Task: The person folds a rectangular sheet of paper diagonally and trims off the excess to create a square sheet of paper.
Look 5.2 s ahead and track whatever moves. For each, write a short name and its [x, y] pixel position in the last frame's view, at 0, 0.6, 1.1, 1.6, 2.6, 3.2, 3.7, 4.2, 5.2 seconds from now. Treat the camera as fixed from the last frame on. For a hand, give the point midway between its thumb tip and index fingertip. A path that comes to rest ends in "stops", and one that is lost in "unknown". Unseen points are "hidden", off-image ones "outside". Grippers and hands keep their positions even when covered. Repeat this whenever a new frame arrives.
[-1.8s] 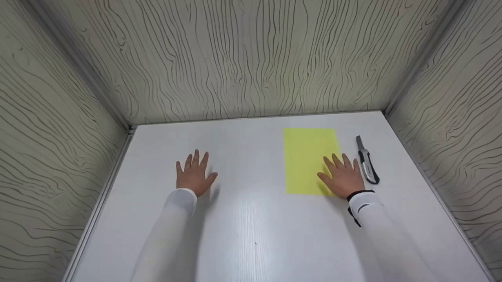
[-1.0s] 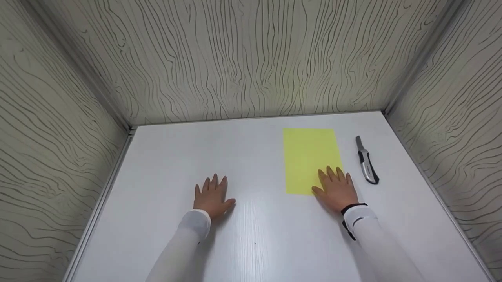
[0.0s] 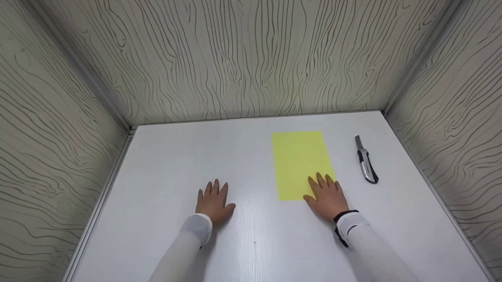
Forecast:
yellow sheet of paper: [302, 164] [290, 169] [278, 175] [268, 184] hidden [264, 189] stops
left hand: [236, 200] [241, 200] [257, 203] [265, 208] unknown
right hand: [313, 193] [304, 198] [296, 204] [290, 211] unknown

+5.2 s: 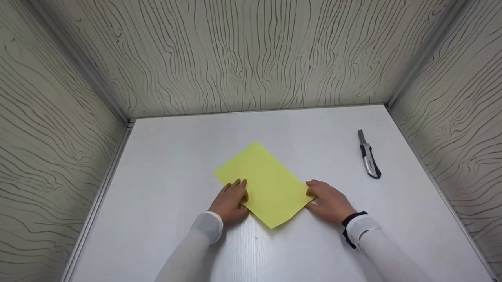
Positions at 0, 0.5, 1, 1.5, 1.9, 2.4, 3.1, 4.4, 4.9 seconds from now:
yellow sheet of paper: [264, 183] [261, 176] [260, 175] [260, 173] [260, 172] [261, 170] [262, 178] stops
left hand: [249, 210] [255, 207] [255, 201] [259, 185] [267, 190] [272, 195] stops
right hand: [312, 207] [307, 207] [306, 204] [307, 199] [307, 194] [306, 193] [310, 200] [310, 201] [314, 202]

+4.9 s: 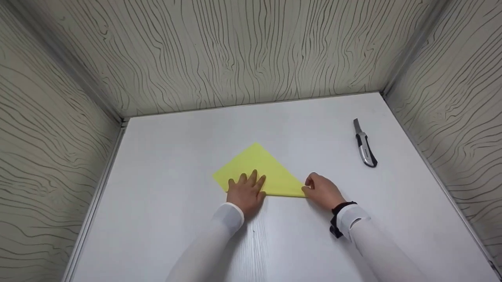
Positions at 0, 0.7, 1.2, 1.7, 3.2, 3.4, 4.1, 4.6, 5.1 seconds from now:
right hand: [311, 193] [316, 196] [319, 197] [322, 196] [287, 194] stops

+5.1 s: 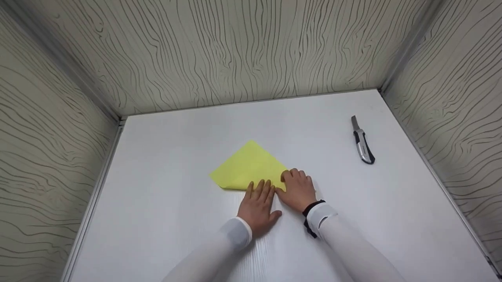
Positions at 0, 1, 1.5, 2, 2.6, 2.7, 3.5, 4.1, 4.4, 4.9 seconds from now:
right hand: [286, 192] [286, 192] [285, 192] [283, 193] [286, 192] [288, 191] [295, 189] stops

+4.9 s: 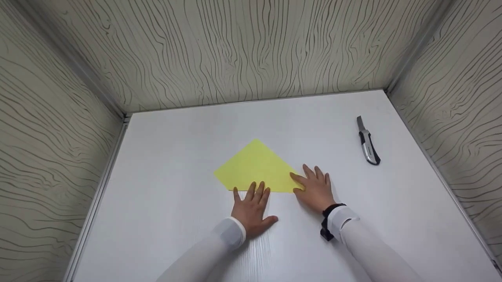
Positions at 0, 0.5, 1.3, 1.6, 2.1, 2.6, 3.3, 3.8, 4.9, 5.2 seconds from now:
right hand: [299, 188] [302, 188] [304, 188] [306, 188] [313, 189] [315, 190] [317, 191] stops

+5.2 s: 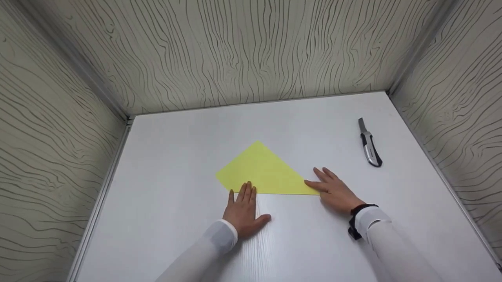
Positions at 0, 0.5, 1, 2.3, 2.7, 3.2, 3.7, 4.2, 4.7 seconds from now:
yellow sheet of paper: [262, 172] [262, 171] [263, 172] [278, 179] [278, 179] [277, 179] [279, 179] [278, 174] [281, 175]
left hand: [269, 208] [263, 205] [267, 206] [272, 208] [272, 209] [273, 209] [272, 204] [250, 176] [251, 177]
right hand: [321, 193] [316, 193] [313, 192] [306, 177] [301, 176] [302, 171] [302, 175] [305, 171] [305, 171]

